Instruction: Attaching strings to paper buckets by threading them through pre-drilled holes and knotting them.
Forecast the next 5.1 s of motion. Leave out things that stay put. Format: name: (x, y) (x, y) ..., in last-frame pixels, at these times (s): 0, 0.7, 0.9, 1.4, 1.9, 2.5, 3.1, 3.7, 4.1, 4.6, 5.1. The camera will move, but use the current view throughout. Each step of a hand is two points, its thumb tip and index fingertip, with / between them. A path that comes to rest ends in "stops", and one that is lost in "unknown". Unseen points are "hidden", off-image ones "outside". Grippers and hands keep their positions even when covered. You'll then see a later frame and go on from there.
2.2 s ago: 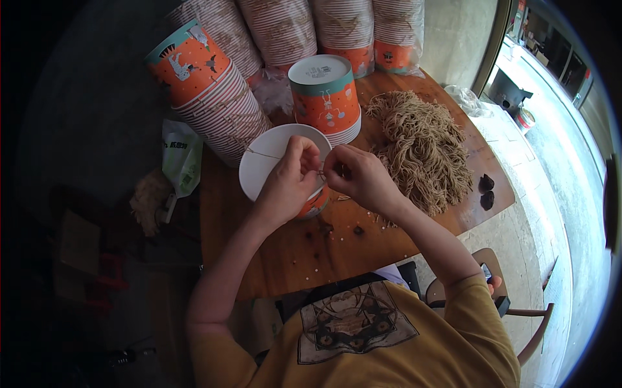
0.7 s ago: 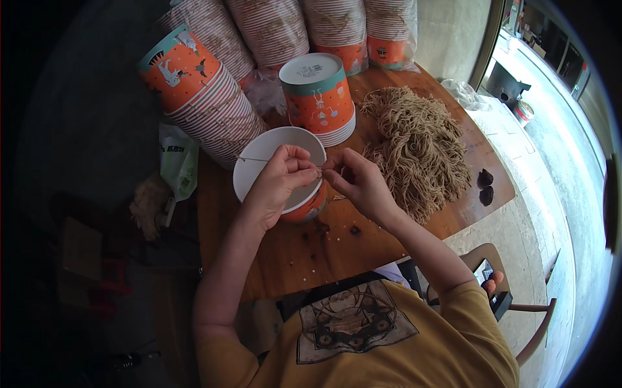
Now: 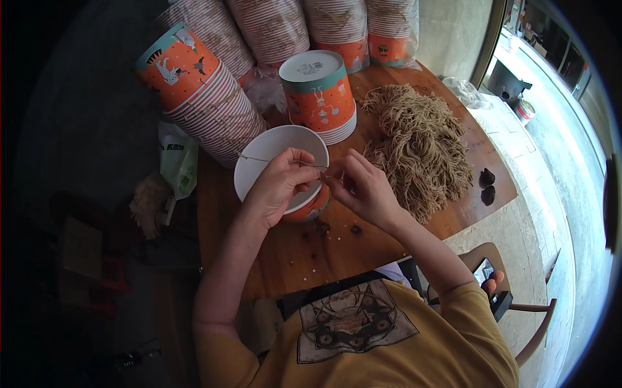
left hand: (316, 171)/(311, 159) (317, 170)/(312, 161) (316, 172)/(310, 160) (319, 173)/(313, 159) (320, 171)/(313, 159) (320, 171)/(315, 160) (321, 170)/(316, 161) (321, 171)/(318, 162) (324, 179)/(322, 166) (311, 175)/(309, 168) (310, 176)/(312, 175)
right hand: (332, 182)/(335, 172) (333, 180)/(334, 170) (331, 181)/(332, 172) (332, 168)/(331, 173) (328, 174)/(333, 171) (338, 166)/(335, 172) (333, 181)/(337, 178) (337, 178)/(338, 174) (336, 173)/(334, 172) (331, 177)/(328, 174) (334, 179)/(334, 175)

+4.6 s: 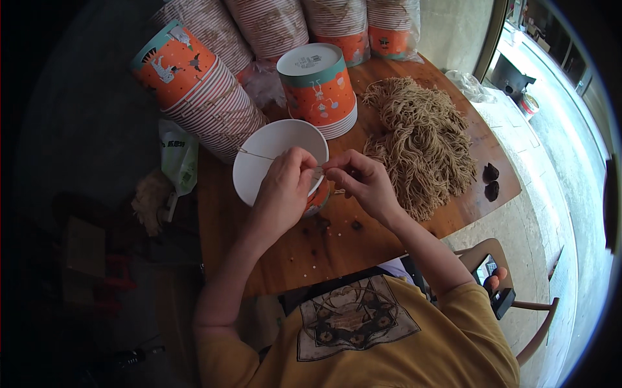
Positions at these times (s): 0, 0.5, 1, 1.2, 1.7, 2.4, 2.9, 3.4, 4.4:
orange paper bucket with teal band: (282, 168) (280, 168) (279, 168) (283, 168) (282, 166) (272, 194) (249, 121) (127, 6) (169, 61)
left hand: (309, 171)/(308, 163) (308, 171)/(310, 170) (309, 168)/(312, 169) (310, 169)/(309, 166) (317, 171)/(313, 159) (229, 139)/(240, 126) (255, 236)/(161, 129) unknown
right hand: (330, 173)/(327, 170) (333, 174)/(333, 170) (330, 181)/(332, 170) (334, 178)/(337, 170) (339, 166)/(333, 157) (320, 222)/(290, 152) (260, 50)/(248, 65) outside (301, 85)/(302, 59)

